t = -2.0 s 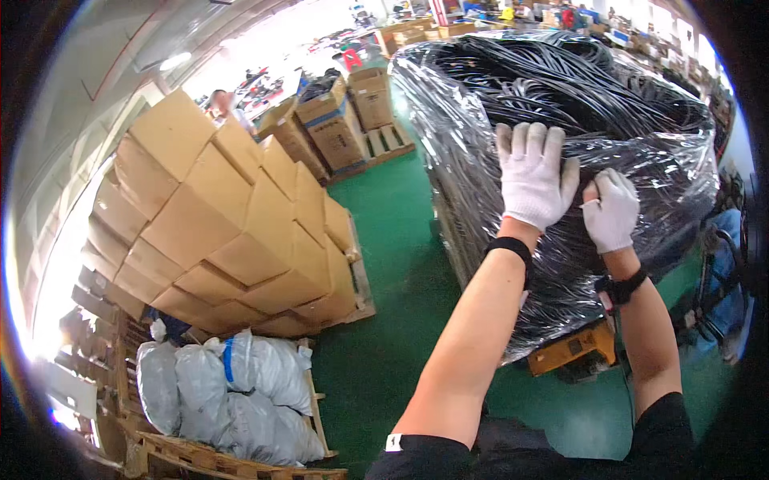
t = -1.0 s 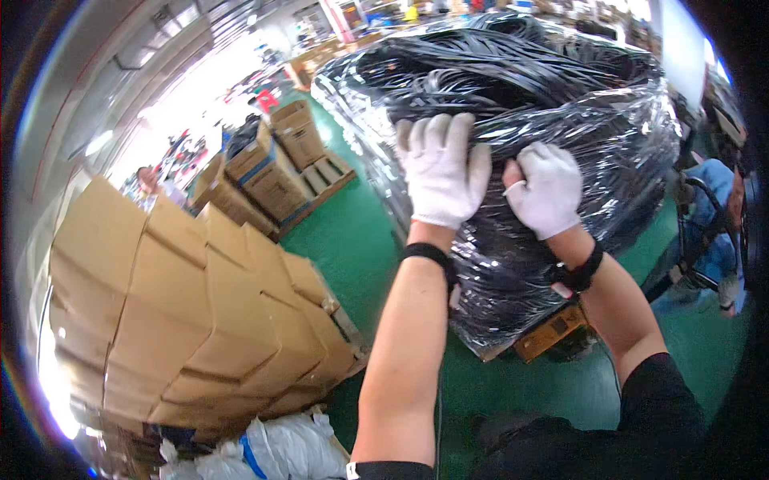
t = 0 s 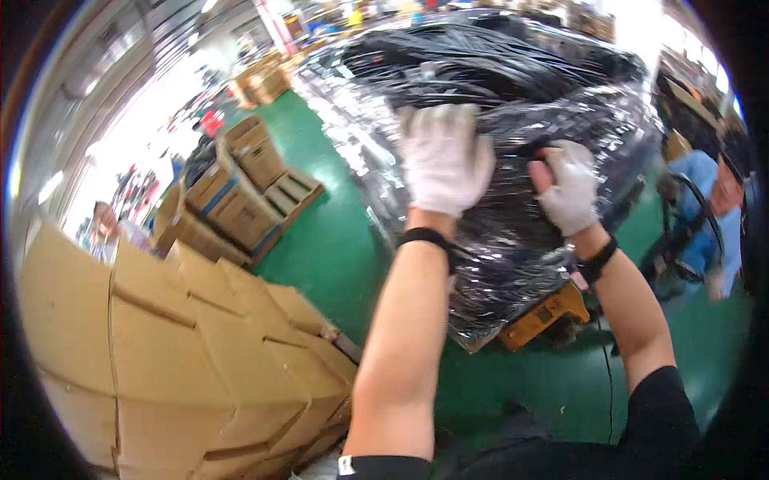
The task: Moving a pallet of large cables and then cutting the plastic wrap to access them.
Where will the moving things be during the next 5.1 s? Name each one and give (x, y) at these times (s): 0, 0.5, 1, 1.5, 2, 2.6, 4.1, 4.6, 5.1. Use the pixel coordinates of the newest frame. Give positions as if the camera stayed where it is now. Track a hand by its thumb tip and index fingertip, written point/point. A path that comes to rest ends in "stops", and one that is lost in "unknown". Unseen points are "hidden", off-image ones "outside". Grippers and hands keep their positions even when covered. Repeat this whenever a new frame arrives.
plastic-wrapped pallet of black cables: (487, 156) (426, 157) (419, 153) (412, 147) (405, 142) (414, 133) (406, 113) (383, 94) (369, 90)
left hand: (482, 140)/(473, 107) (445, 138)/(435, 108) (430, 130)/(422, 103) (423, 121)/(415, 94) (412, 115)/(405, 90) (393, 108)/(390, 84) (355, 81)/(352, 64) (398, 118)/(385, 91) (390, 101)/(378, 78)
right hand: (534, 163)/(544, 154) (512, 152)/(521, 148) (497, 142)/(507, 139) (488, 132)/(497, 131) (476, 125)/(486, 124) (457, 118)/(466, 117) (400, 84)/(413, 85) (393, 78)/(400, 77) (387, 63)/(395, 65)

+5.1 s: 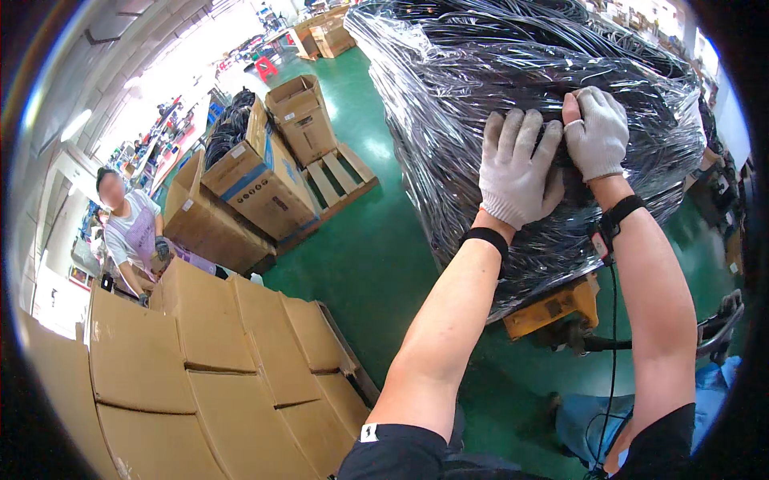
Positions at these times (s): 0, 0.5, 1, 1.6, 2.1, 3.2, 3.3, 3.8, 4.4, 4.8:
plastic-wrapped pallet of black cables: (523, 132) (481, 85) (470, 59) (476, 35) (435, 36) (397, 28) (396, 27) (393, 12) (376, 14) (360, 14)
left hand: (555, 173)/(557, 124) (527, 123)/(521, 84) (500, 87)/(493, 55) (465, 65)/(458, 39) (451, 47)/(444, 24) (422, 24)/(414, 8) (417, 22)/(410, 7) (398, 20)/(393, 7) (380, 17)/(376, 6) (370, 17)/(366, 8)
right hand: (569, 95)/(576, 100) (535, 64)/(542, 68) (502, 40)/(508, 43) (466, 29)/(474, 31) (451, 16)/(457, 16) (425, 2)/(429, 1) (418, 1)/(423, 1) (396, 1)/(401, 2) (380, 1)/(384, 0) (372, 3)/(375, 3)

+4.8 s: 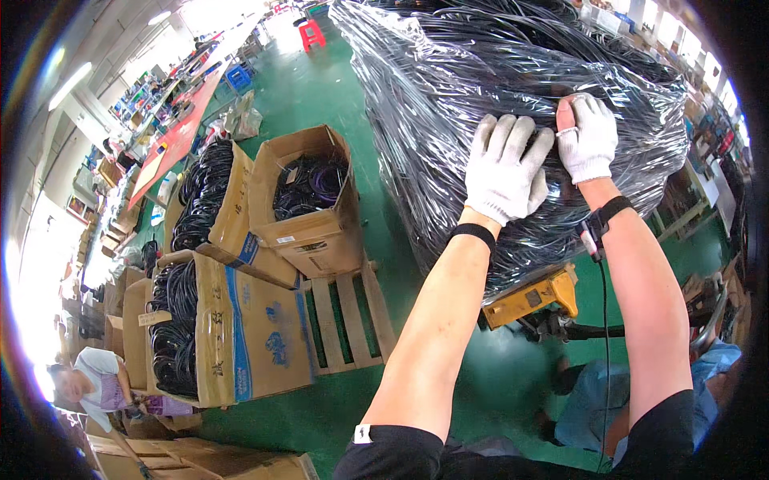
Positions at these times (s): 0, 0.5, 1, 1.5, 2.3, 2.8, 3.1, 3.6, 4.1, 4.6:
plastic-wrapped pallet of black cables: (511, 126) (479, 83) (460, 37) (420, 26) (393, 21) (377, 17) (372, 16) (362, 9) (359, 5) (352, 3)
left hand: (539, 170)/(549, 132) (495, 109)/(495, 73) (452, 75)/(450, 49) (439, 51)/(436, 31) (417, 27)/(411, 11) (403, 22)/(398, 7) (401, 17)/(395, 3) (388, 12)/(383, 1) (373, 9)/outside unknown
right hand: (561, 101)/(566, 104) (508, 52)/(515, 56) (461, 33)/(468, 33) (447, 21)/(452, 22) (425, 5)/(429, 5) (410, 2)/(414, 3) outside outside outside outside

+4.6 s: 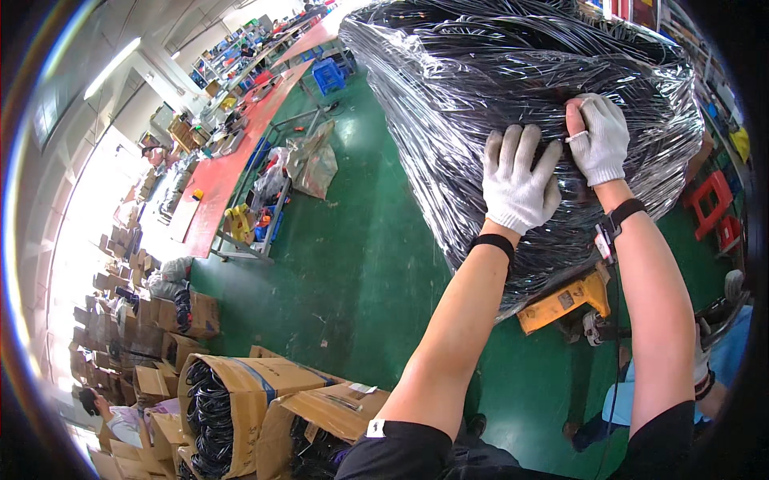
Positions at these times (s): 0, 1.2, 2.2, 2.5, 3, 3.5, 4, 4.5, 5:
plastic-wrapped pallet of black cables: (523, 132) (461, 40) (398, 46) (395, 58) (391, 62) (380, 59) (369, 59) (354, 44) (345, 43)
right hand: (570, 105)/(575, 107) (456, 44)/(463, 45) (419, 26)/(425, 27) (410, 24)/(418, 24) (397, 19)/(405, 15) (372, 22)/(380, 16) (350, 23)/(359, 19) (341, 23)/(346, 22) (348, 26)/(349, 20)

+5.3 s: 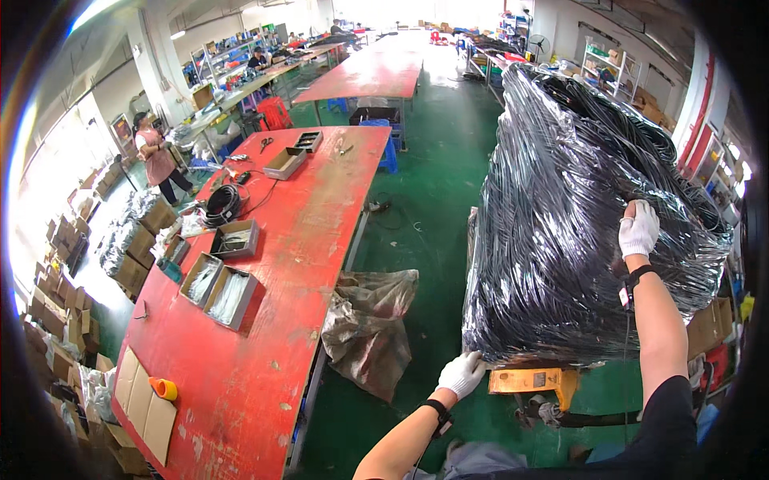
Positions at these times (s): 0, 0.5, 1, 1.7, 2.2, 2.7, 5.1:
plastic-wrapped pallet of black cables: (583, 222) (577, 219) (570, 225) (572, 181) (582, 173) (570, 176) (580, 199)
left hand: (483, 363)/(480, 356) (485, 390)/(481, 388) (472, 357)/(468, 355) (505, 260)/(503, 251) (541, 159)/(530, 138) (543, 157)/(539, 138) (474, 114)/(484, 108)
right hand: (627, 215)/(634, 204) (606, 174)/(613, 170) (593, 143)/(602, 142) (576, 121)/(581, 123) (593, 151)/(603, 149) (621, 156)/(624, 155) (572, 215)/(586, 218)

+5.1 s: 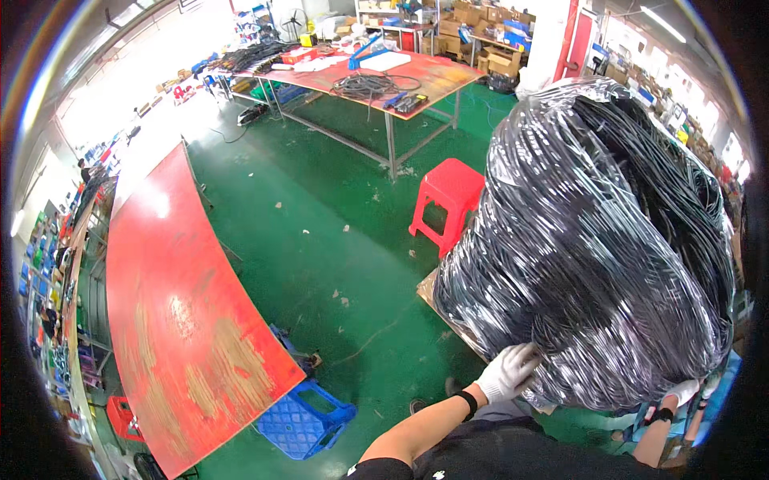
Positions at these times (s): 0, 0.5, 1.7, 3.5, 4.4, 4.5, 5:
red plastic stool: (447, 204) (447, 204) (450, 196) (366, 137) (366, 137) (366, 137) hidden
left hand: (529, 379)/(541, 357) (440, 293)/(446, 279) (425, 187)/(427, 202) (387, 193)/(391, 195) (389, 190)/(391, 192) (418, 187)/(423, 191) (504, 128)/(518, 113)
right hand: (683, 389)/(693, 384) (621, 433)/(627, 435) (605, 290)/(623, 304) (326, 296)/(327, 301) (317, 277)/(322, 281) (325, 275)/(323, 280) (306, 286)/(309, 290)

